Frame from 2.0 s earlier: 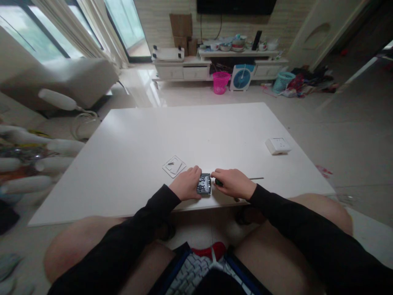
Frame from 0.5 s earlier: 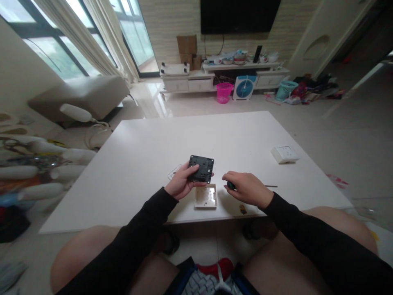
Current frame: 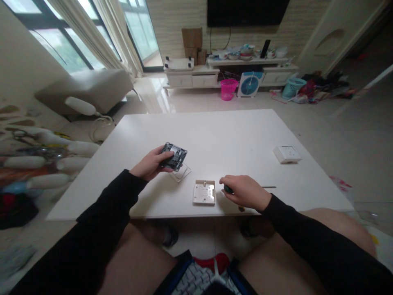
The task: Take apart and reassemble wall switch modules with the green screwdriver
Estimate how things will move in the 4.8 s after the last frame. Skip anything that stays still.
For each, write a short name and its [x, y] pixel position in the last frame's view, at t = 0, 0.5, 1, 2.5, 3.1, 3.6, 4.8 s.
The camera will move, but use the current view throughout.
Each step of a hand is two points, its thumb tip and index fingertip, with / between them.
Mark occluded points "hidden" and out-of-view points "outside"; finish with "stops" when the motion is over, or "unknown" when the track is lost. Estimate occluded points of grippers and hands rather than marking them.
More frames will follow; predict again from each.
green screwdriver: [228, 189] [222, 200] [220, 198] [225, 193] [224, 187] [208, 186] [138, 159]
black switch module: [174, 157] [178, 169] [188, 172] [199, 172] [202, 170] [194, 171] [128, 150]
white switch back box: [204, 193] [204, 192] [204, 191] [205, 184] [207, 179] [197, 180] [131, 158]
white switch faceplate with screws: [181, 173] [181, 173] [181, 173] [181, 173] [181, 173] [181, 173] [114, 158]
left hand: [177, 156]/[176, 152] [182, 167]/[179, 165] [190, 175]/[188, 167] [203, 200]/[197, 161] [187, 184]/[185, 157] [163, 171]/[160, 155] unknown
right hand: [225, 190]/[224, 189] [219, 202]/[216, 197] [219, 199]/[218, 198] [215, 190]/[217, 190] [216, 185]/[219, 186] [203, 185]/[207, 187] [135, 161]/[141, 160]

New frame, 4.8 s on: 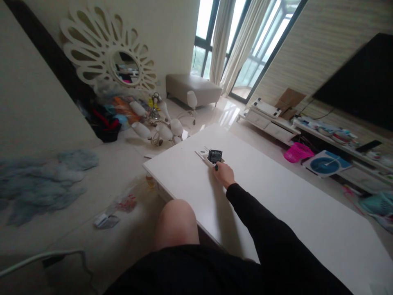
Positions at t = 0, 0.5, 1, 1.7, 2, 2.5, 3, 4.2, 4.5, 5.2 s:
green screwdriver: [216, 167] [216, 159] [320, 203] outside [380, 285] [296, 278] [295, 283] [310, 289] [337, 292] outside
black switch module: [215, 156] [210, 148] stops
white switch back box: [212, 163] [209, 155] stops
white switch faceplate with screws: [203, 154] [198, 147] stops
wall socket module in back box: hidden hidden hidden outside [370, 283] [297, 272] [292, 275] [300, 286] [301, 281] [301, 281]
white socket cover frame: hidden hidden hidden outside [380, 282] [311, 273] [309, 280] [328, 275] [286, 223] [254, 218]
right hand: [215, 168]/[216, 169] [214, 159]/[217, 154] [318, 206]/[318, 206] outside [357, 280]/[373, 288] [283, 273]/[291, 258] [279, 290]/[286, 255] [290, 281]/[297, 248] [325, 283]/[319, 258] outside/[353, 284]

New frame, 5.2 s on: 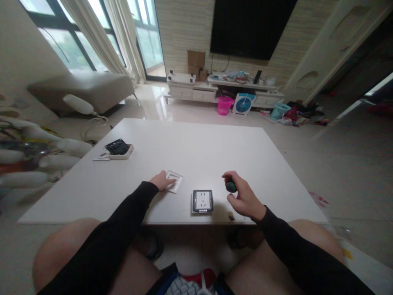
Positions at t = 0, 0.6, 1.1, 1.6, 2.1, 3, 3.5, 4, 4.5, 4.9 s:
green screwdriver: [232, 187] [234, 177] [230, 181] [226, 182] [216, 181] stops
left hand: [176, 180]/[169, 178] [206, 213]/[206, 189] [205, 214]/[208, 195] stops
right hand: [231, 195]/[222, 180] [225, 183]/[229, 164] [220, 188]/[225, 171] [218, 189]/[223, 171] [206, 183]/[216, 178] [209, 184]/[219, 181] [209, 181]/[215, 176] [209, 180]/[214, 175] [206, 186]/[210, 181] [216, 186]/[209, 181]

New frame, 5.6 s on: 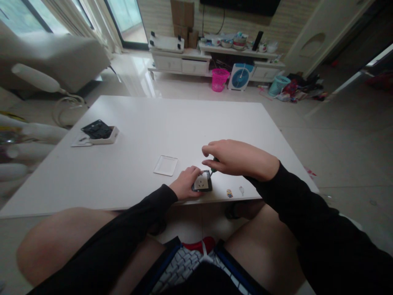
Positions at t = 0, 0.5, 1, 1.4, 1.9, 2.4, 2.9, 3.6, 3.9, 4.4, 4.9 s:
wall socket module in back box: [202, 182] [202, 182] [202, 182] [202, 182] [202, 182] [202, 182] [202, 182] [202, 182] [202, 182] [201, 177] [199, 173]
left hand: [202, 193]/[203, 176] [201, 193]/[204, 176] [201, 193]/[204, 175] [201, 193]/[204, 175] [202, 193]/[204, 175] [202, 193]/[204, 175] [201, 192]/[202, 176] [201, 193]/[203, 175] [201, 193]/[202, 176] [201, 188]/[203, 171] [200, 185]/[203, 166]
right hand: [206, 163]/[209, 163] [204, 165]/[208, 164] [204, 166]/[207, 165] [202, 163]/[205, 160] [205, 162]/[206, 161] [206, 164]/[206, 163] [211, 164]/[208, 163] [207, 164]/[207, 161] [212, 160]/[208, 160] [212, 156]/[206, 156] [209, 152]/[201, 149]

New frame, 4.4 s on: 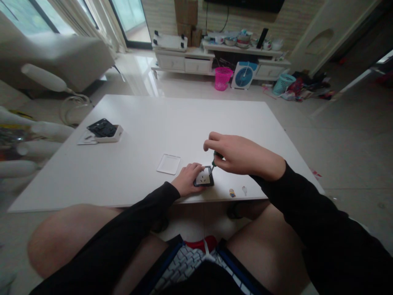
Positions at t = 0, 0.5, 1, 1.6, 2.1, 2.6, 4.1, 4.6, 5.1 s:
green screwdriver: [217, 157] [215, 156] [216, 153] [217, 154] [218, 155] [216, 152] [214, 173] [210, 174] [209, 175]
right hand: [215, 155]/[209, 155] [213, 151]/[205, 148] [206, 146]/[213, 146] [212, 149]/[210, 149] [209, 148]/[210, 145] [211, 154]/[206, 149] [213, 176]/[212, 175] stops

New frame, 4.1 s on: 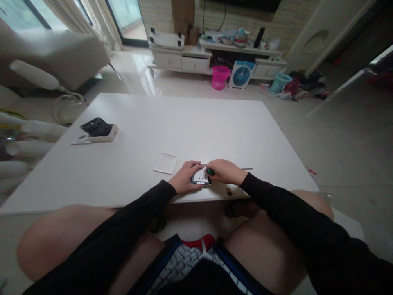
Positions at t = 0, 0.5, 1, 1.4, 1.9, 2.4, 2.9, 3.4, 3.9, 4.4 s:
green screwdriver: [211, 172] [207, 173] [206, 174] [211, 170] [214, 171] [212, 172] [211, 174] [210, 173] [221, 165] [213, 170]
left hand: [202, 187]/[206, 168] [202, 187]/[206, 169] [197, 182]/[203, 166] [200, 185]/[204, 167] [200, 186]/[202, 169] [200, 186]/[203, 169] [201, 186]/[204, 170] [202, 186]/[205, 171] [203, 186]/[205, 169] [203, 173]/[203, 174]
right hand: [210, 175]/[209, 174] [210, 176]/[206, 173] [209, 176]/[207, 174] [212, 174]/[211, 172] [214, 175]/[214, 175] [214, 176]/[212, 174] [216, 177]/[213, 174] [216, 176]/[214, 175] [220, 172]/[220, 172] [209, 176]/[208, 175]

